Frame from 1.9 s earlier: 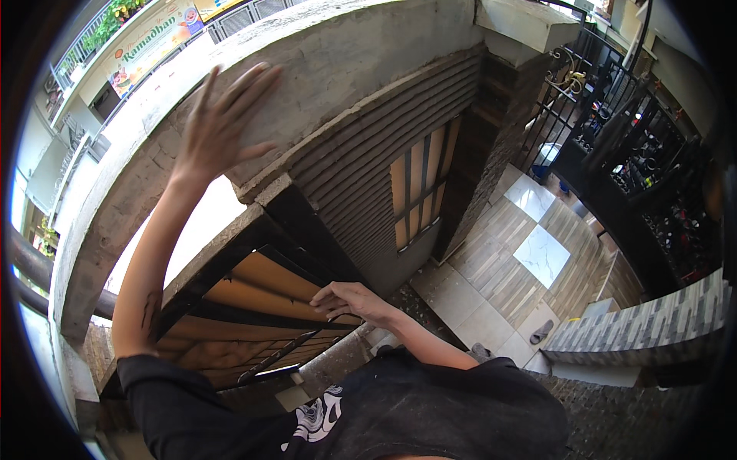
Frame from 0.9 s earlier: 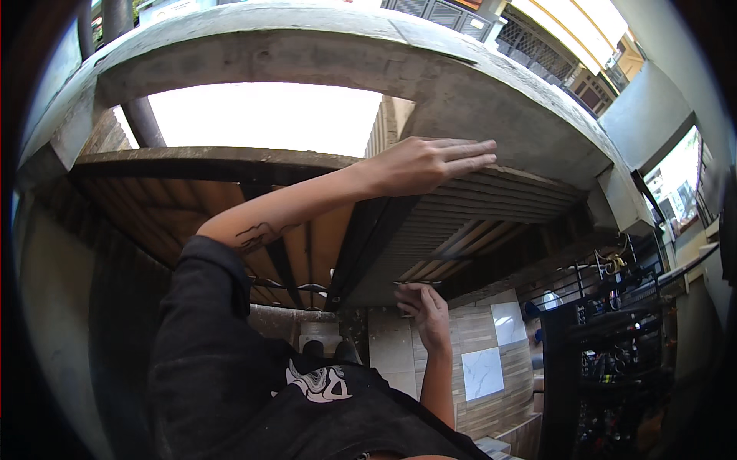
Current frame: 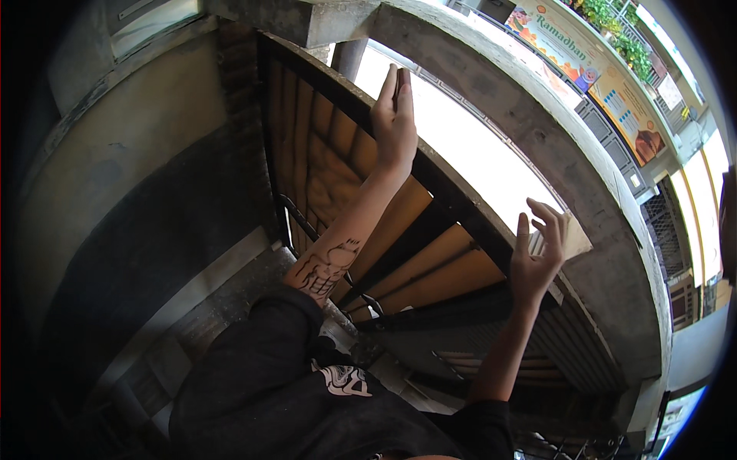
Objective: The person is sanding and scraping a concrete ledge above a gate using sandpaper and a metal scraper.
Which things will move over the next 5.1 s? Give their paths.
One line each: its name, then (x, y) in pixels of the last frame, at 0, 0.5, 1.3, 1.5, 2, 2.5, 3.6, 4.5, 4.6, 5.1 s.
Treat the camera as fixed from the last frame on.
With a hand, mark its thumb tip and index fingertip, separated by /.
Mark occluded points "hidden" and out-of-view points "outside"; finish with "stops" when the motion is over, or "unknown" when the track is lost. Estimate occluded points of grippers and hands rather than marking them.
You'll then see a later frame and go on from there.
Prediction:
folded reddish-brown sandpaper: (400, 87) hidden hidden hidden (376, 91) (410, 123) (514, 198) stops
metal scraper: (632, 229) (632, 229) (632, 229) (632, 229) (632, 229) (632, 229) (638, 349) (633, 342) (646, 352) (625, 346)
left hand: (404, 84)/(397, 69) (454, 21)/(404, 23) (493, 78)/(439, 63) (429, 23)/(387, 22) (378, 81)/(373, 60) (409, 116)/(414, 105) (508, 206)/(519, 190) stops
right hand: (523, 217)/(530, 203) (622, 244)/(627, 231) (618, 215)/(635, 196) (613, 203)/(632, 186) (630, 225)/(645, 219) (598, 216)/(623, 195) (636, 352)/(642, 345) (639, 345)/(643, 341) (641, 347)/(646, 343) (630, 344)/(632, 341)

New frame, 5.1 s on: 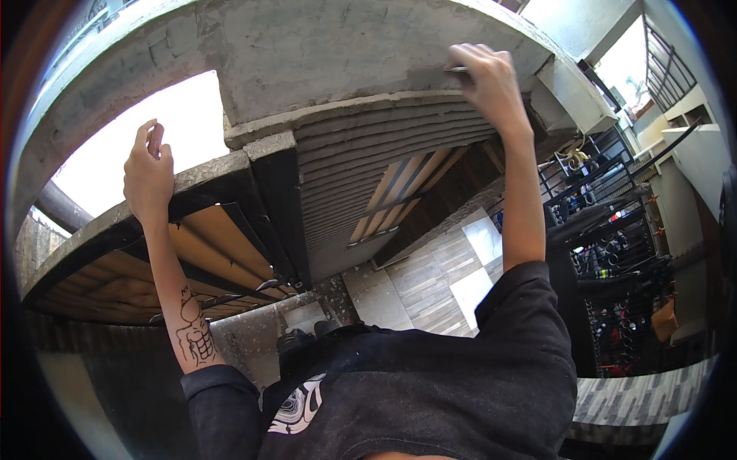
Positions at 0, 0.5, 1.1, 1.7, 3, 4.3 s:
metal scraper: (458, 72) (464, 69) (499, 63) (501, 62) (450, 71) (451, 79)
right hand: (463, 65)/(459, 60) (474, 63)/(470, 52) (491, 59)/(492, 49) (483, 61)/(486, 54) (466, 63)/(461, 56) (452, 69)/(448, 57)

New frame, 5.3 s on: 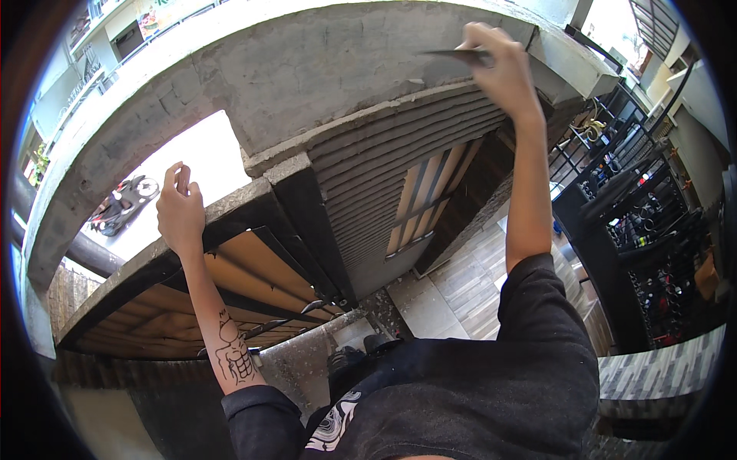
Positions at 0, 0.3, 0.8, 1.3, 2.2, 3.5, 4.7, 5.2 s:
folded reddish-brown sandpaper: (183, 179) (182, 180) (193, 167) (189, 173) (180, 181) (182, 178) (177, 184) (182, 179)
metal scraper: (463, 55) (461, 60) (445, 74) (475, 53) (442, 57) (437, 75) (422, 57) (418, 81)
right hand: (464, 53)/(467, 42) (457, 61)/(449, 44) (444, 65)/(443, 47) (452, 57)/(451, 41) (440, 64)/(424, 51) (445, 69)/(446, 64) (418, 62)/(408, 54) (430, 68)/(411, 59)

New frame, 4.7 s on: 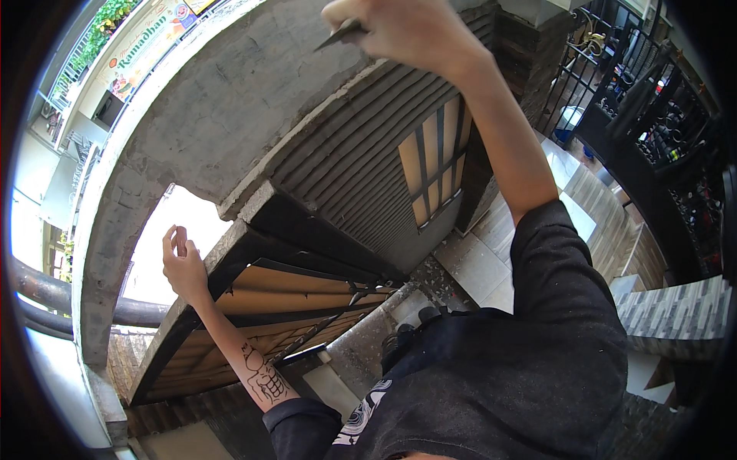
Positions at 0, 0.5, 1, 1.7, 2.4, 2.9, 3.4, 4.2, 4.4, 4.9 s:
metal scraper: (344, 32) (352, 59) (330, 66) (319, 69) (312, 55) (301, 73) (298, 83) (298, 91) (301, 77) (314, 84)
right hand: (342, 40)/(328, 36) (359, 40)/(334, 40) (346, 45)/(322, 42) (325, 49)/(303, 49) (318, 54)/(306, 58) (313, 56)/(293, 61) (303, 61)/(286, 70) (290, 66)/(290, 76) (307, 66)/(300, 76) (319, 67)/(319, 74)

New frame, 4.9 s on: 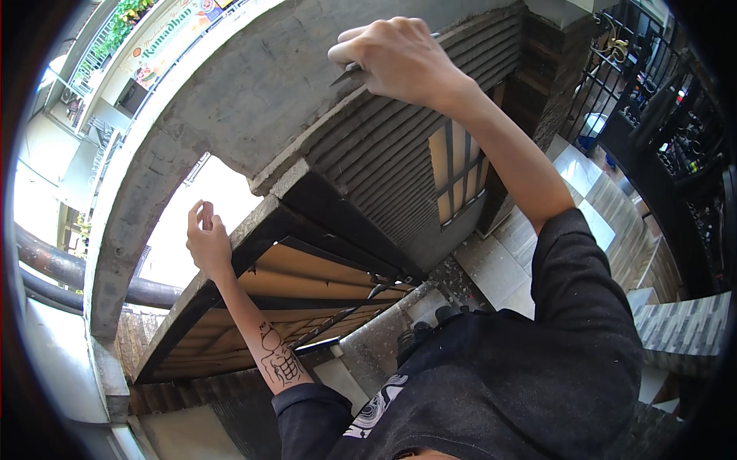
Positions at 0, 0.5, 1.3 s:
metal scraper: (351, 70) (405, 87) outside
right hand: (357, 55)/(357, 61) (397, 90)/(380, 81) (404, 2)/outside

